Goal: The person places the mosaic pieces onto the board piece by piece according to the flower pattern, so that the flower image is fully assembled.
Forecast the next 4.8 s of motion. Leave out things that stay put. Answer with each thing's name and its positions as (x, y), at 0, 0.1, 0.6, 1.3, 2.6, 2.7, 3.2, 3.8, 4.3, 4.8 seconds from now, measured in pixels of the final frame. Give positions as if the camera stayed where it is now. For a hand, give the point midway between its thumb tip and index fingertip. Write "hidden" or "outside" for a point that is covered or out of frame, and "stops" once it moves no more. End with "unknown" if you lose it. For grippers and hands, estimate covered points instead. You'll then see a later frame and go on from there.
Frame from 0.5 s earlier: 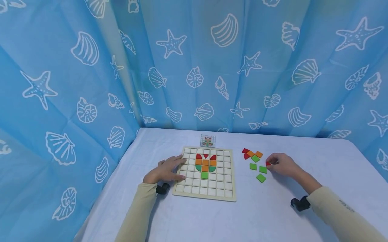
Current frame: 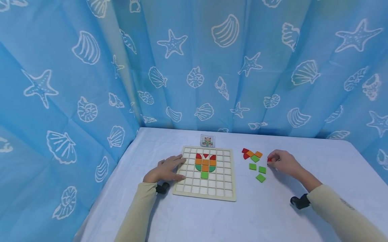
red quarter-circle tile: (269, 160) (268, 158) (252, 152) (219, 157) (196, 172) stops
right hand: (267, 160) (266, 158) (251, 152) (220, 157) (199, 170) (199, 170) (197, 172) (195, 173) (197, 171) (198, 173)

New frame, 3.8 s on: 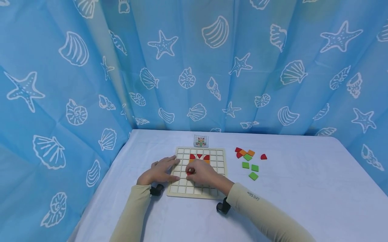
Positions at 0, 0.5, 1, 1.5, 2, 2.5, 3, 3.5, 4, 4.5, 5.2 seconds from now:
right hand: (189, 173) (191, 172) (192, 173) (197, 169) (220, 163) (239, 162) (247, 167) stops

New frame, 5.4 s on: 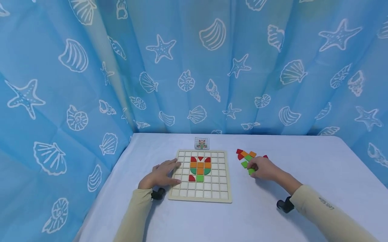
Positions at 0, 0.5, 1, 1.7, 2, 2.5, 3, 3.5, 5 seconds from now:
green square tile: (251, 171) (250, 169) (235, 160) (207, 158) (193, 165) (185, 175) stops
right hand: (249, 171) (247, 169) (233, 159) (209, 156) (196, 161) (188, 171) (188, 173) (188, 175) (209, 164)

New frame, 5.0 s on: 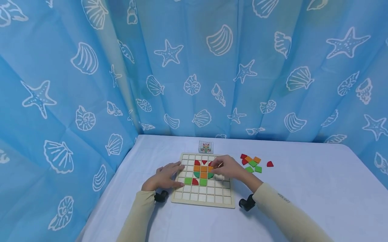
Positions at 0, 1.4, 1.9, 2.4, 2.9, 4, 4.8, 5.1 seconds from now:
red quarter-circle tile: (270, 164) (270, 164) (270, 164) (272, 163) (272, 162) (267, 159) (229, 160) (220, 168)
right hand: (213, 167) (270, 155) (269, 163) (270, 163) (270, 163) (266, 156) (229, 159) (221, 167)

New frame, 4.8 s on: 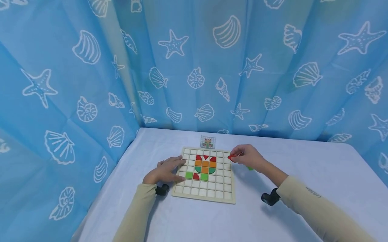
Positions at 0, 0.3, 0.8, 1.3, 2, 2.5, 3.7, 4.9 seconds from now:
red quarter-circle tile: (231, 157) (222, 164) (215, 170) (211, 176) (211, 178) stops
right hand: (232, 156) (223, 163) (216, 167) (213, 173) (213, 175) (213, 175) (233, 163) (247, 165)

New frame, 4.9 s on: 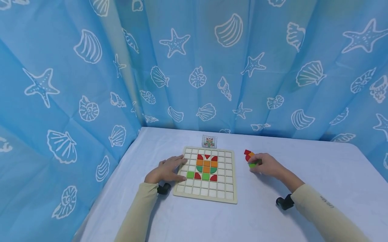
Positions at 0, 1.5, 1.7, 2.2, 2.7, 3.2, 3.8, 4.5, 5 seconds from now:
green square tile: (252, 165) (252, 165) (251, 165) (252, 166) (242, 161) (229, 167) (221, 175) stops
right hand: (249, 165) (250, 164) (250, 164) (250, 165) (242, 159) (229, 165) (223, 172) (223, 177) (222, 176)

